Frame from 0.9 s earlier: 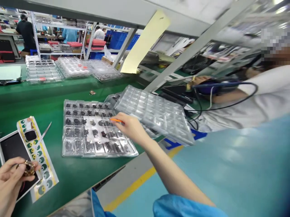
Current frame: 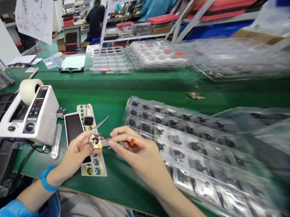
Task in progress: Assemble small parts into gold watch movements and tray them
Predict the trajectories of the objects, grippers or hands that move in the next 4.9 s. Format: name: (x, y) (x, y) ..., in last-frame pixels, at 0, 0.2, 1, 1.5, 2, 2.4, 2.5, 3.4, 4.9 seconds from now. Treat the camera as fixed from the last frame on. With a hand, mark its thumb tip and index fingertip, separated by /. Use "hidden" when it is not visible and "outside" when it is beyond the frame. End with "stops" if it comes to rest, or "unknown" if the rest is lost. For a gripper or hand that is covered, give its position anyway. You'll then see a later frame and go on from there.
orange plastic pry stick: (131, 142) (124, 141) (120, 145) (117, 145) (110, 143) (114, 155) (121, 176) (114, 161) (124, 153)
gold watch case with movement: (95, 142) (97, 142) (97, 144) (97, 143) (95, 143) (91, 146) (90, 145) (95, 149) (89, 146)
round metal watch back: (104, 143) (100, 142) (98, 144) (97, 144) (95, 143) (91, 144) (91, 144) (95, 147) (89, 145)
left hand: (97, 144)/(98, 132) (98, 148)/(100, 133) (102, 149)/(102, 137) (103, 148)/(102, 138) (102, 142)/(97, 139) (97, 144)/(96, 146) (96, 144)/(92, 146) (104, 152)/(103, 142) (93, 143)/(99, 142)
right hand: (108, 140)/(108, 146) (104, 139)/(103, 145) (103, 142)/(102, 149) (103, 142)/(102, 148) (100, 142)/(100, 144) (104, 147)/(102, 147) (104, 151)/(100, 151) (101, 147)/(99, 147) (99, 142)/(103, 160)

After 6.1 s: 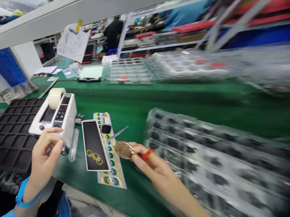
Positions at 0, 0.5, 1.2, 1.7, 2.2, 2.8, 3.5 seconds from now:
orange plastic pry stick: (146, 155) (140, 152) (142, 154) (141, 158) (143, 157) (143, 159) (136, 159)
gold watch case with movement: (124, 150) (125, 156) (125, 155) (125, 158) (126, 159) (125, 160) (121, 159)
round metal watch back: (123, 149) (125, 156) (125, 155) (125, 158) (126, 159) (125, 160) (120, 158)
left hand: (61, 139)/(62, 150) (123, 155)/(114, 163) (121, 156)/(113, 164) (125, 162)/(116, 168) (126, 162)/(116, 169) (125, 161)/(117, 169) (125, 158)/(104, 154)
right hand: (133, 154)/(128, 159) (138, 155)/(132, 166) (137, 155)/(132, 166) (136, 157)/(131, 169) (138, 159)/(134, 170) (137, 160)/(132, 171) (132, 158)/(131, 170)

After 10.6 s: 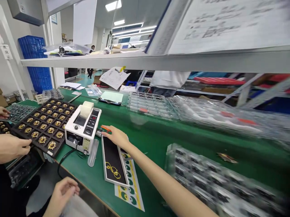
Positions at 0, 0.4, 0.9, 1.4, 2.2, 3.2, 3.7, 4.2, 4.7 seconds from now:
orange plastic pry stick: (106, 130) (106, 132) (128, 150) (185, 198) (194, 193) (174, 192) (172, 204) (227, 205) (167, 189)
gold watch case with movement: (52, 145) (52, 145) (53, 144) (61, 148) (140, 158) (139, 161) (141, 165) (138, 167) (143, 168)
yellow plastic ring: hidden hidden hidden hidden (139, 158) (139, 162) (141, 165) (138, 167) (145, 169)
left hand: (75, 186)/(77, 188) (58, 165)/(60, 170) (56, 144)/(54, 144) (61, 143)/(58, 147) (139, 158)/(141, 150) (146, 168)/(140, 156) (146, 167)/(144, 159) (150, 173)/(142, 166) (152, 172)/(147, 166)

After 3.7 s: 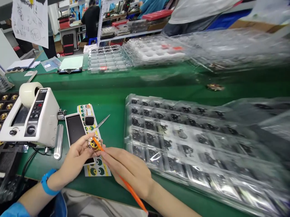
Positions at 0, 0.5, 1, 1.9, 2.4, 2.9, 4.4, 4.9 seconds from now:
orange plastic pry stick: (121, 178) (161, 161) (118, 160) (104, 157) (186, 156) (200, 109) (130, 146) (125, 147)
gold watch case with movement: (94, 145) (92, 149) (95, 148) (77, 132) (81, 138) (85, 141) (102, 148) (101, 148)
yellow plastic ring: (94, 145) (92, 149) (97, 149) (88, 152) (87, 153) (87, 153) hidden hidden
left hand: (97, 147)/(98, 134) (102, 151)/(97, 144) (103, 150)/(101, 141) (78, 134)/(76, 122) (80, 137)/(78, 128) (84, 137)/(83, 130) (102, 154)/(107, 139) (101, 154)/(106, 140)
right hand: (107, 159)/(99, 155) (144, 154)/(122, 152) (106, 150)/(101, 153) (95, 155)/(98, 162) (176, 147)/(165, 151) (191, 114)/(199, 116) (108, 147)/(109, 154) (108, 147)/(108, 154)

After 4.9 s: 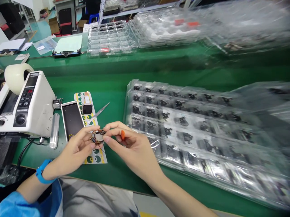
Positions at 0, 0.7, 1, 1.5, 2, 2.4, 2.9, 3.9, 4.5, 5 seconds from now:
orange plastic pry stick: (123, 135) (110, 137) (110, 133) (117, 159) (112, 155) (112, 155) (111, 156) (118, 169) (132, 152) (134, 153)
gold watch case with movement: (98, 137) (95, 136) (95, 138) (91, 139) (93, 141) (93, 140) (93, 141) (90, 147) (86, 139) (106, 144)
round metal watch back: (99, 137) (95, 137) (95, 136) (91, 137) (93, 139) (93, 139) (93, 140) (90, 146) (86, 138) (105, 144)
left hand: (97, 143)/(103, 129) (103, 135)/(97, 131) (101, 136)/(98, 134) (102, 139)/(91, 134) (101, 139)/(99, 133) (101, 141)/(99, 135) (98, 142)/(98, 136) (98, 152)/(91, 149) (94, 137)/(95, 142) (49, 152)/(56, 144)
right hand: (105, 136)/(105, 143) (102, 135)/(103, 141) (99, 135)/(103, 143) (105, 143)/(97, 144) (101, 139)/(97, 140) (100, 140)/(96, 139) (99, 141)/(98, 141) (100, 147)/(98, 155) (102, 135)/(107, 155) (108, 146)/(111, 155)

